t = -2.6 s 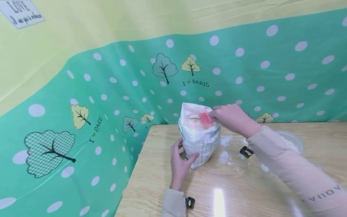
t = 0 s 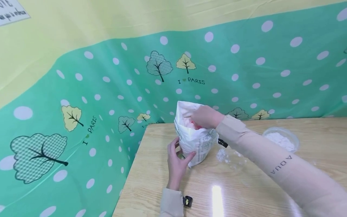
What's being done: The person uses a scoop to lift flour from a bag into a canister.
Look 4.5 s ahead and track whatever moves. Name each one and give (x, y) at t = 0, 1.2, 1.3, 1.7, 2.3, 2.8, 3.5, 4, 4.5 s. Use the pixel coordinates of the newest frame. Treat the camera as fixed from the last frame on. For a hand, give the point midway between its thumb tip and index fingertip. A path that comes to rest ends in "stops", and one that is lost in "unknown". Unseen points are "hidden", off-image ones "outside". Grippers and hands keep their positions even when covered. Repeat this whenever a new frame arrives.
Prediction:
pink plastic scoop: (195, 124) (197, 123) (198, 123) (198, 122) (199, 122) (199, 122) (199, 120) (204, 119) (211, 116)
right hand: (199, 124) (195, 128) (195, 127) (196, 124) (200, 121) (204, 117) (205, 118) (211, 116) (219, 114)

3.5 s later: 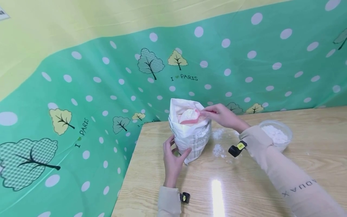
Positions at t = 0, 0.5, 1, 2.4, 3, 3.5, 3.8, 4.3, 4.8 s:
pink plastic scoop: (193, 118) (198, 115) (204, 113) (233, 112) (249, 114) (261, 119) (267, 122) (276, 127) (287, 129)
right hand: (199, 114) (205, 112) (212, 110) (245, 111) (263, 114) (276, 120) (283, 122) (294, 128) (305, 130)

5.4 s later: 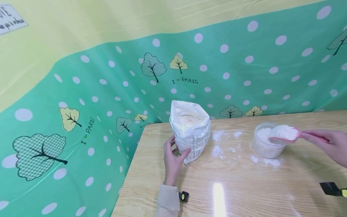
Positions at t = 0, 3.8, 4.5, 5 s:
pink plastic scoop: (288, 135) (287, 128) (266, 132) (249, 133)
right hand: (305, 133) (295, 128) (278, 131) (260, 137)

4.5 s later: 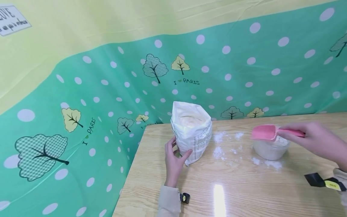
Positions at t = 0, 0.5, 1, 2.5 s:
pink plastic scoop: (268, 133) (251, 135) (238, 142) hidden
right hand: (280, 133) (262, 138) (247, 147) unknown

